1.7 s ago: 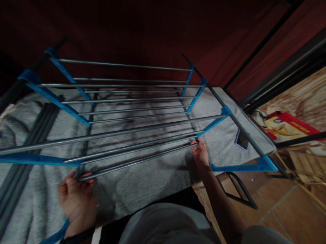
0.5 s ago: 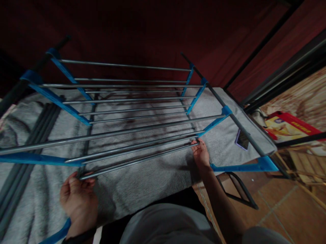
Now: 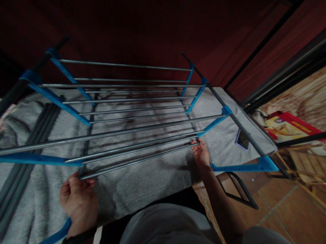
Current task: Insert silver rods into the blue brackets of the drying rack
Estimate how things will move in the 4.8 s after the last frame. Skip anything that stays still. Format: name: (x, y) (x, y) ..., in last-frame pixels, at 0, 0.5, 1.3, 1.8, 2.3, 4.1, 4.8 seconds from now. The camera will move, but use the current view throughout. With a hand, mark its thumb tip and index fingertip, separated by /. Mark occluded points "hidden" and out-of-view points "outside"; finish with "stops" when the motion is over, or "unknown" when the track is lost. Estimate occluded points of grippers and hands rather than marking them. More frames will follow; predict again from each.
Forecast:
left hand: (81, 175)/(80, 176) (80, 174)/(79, 179) (81, 177)/(81, 173) (81, 175)/(81, 173) (79, 175)/(79, 176) (97, 170)/(80, 171) (105, 176)/(96, 166)

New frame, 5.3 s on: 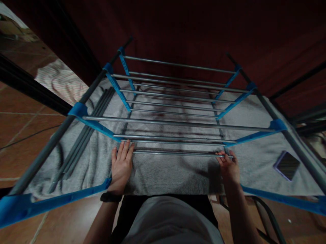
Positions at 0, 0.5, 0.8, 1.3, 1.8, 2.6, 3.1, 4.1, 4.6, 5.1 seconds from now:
silver metal rod: (177, 153) (176, 153) (174, 152) (178, 150) (179, 148) (179, 147) (171, 151) (174, 152) stops
left hand: (129, 159)/(134, 144) (128, 158)/(134, 147) (128, 155)/(130, 147) (128, 153)/(127, 148) (127, 154)/(127, 148) (123, 153)/(124, 149) (120, 152)/(118, 147) (124, 147)/(122, 146) (124, 149)/(127, 147) (125, 155)/(127, 144)

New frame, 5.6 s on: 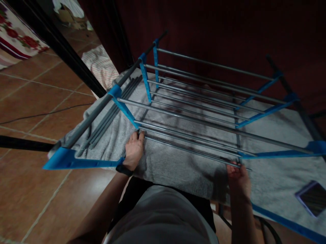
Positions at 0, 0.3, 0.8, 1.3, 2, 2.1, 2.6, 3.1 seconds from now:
right hand: (242, 166)/(240, 165) (244, 165)/(240, 164) (242, 167)/(239, 166) (242, 167)/(239, 166) (243, 165)/(239, 165) (243, 165)/(239, 165) (242, 162)/(240, 162) (250, 157)/(248, 160)

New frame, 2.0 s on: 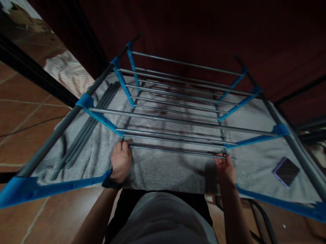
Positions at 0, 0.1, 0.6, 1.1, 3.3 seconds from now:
silver metal rod: (176, 151) (175, 151) (172, 150) (175, 148) (178, 143)
right hand: (228, 155)/(225, 156) (228, 155)/(225, 156) (227, 152)/(225, 153) (231, 147)/(231, 150) (238, 138)/(239, 142)

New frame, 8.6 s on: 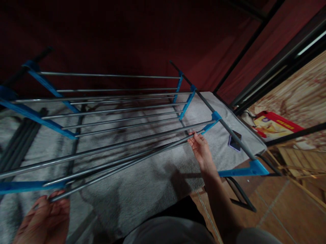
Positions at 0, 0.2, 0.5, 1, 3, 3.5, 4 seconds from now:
silver metal rod: (143, 159) (142, 158) (142, 158) (139, 158) (129, 158) (133, 156) (126, 158)
right hand: (195, 135)/(196, 137) (195, 135)/(196, 137) (195, 134)/(197, 136) (193, 136)/(192, 137) (126, 163)/(104, 161) (125, 163)/(105, 161) (85, 181)/(75, 171)

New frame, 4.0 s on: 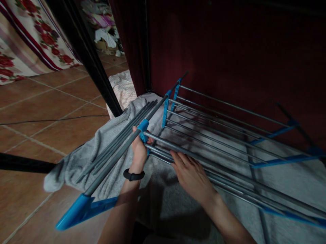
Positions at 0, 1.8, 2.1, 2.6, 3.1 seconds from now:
left hand: (134, 126)/(147, 138) (135, 131)/(146, 140) (140, 134)/(145, 141) (141, 138)/(143, 143) (146, 140)/(145, 142)
right hand: (175, 165)/(170, 153) (152, 154)/(146, 144) (149, 153)/(146, 144) (147, 151)/(148, 146) (147, 151)/(146, 145)

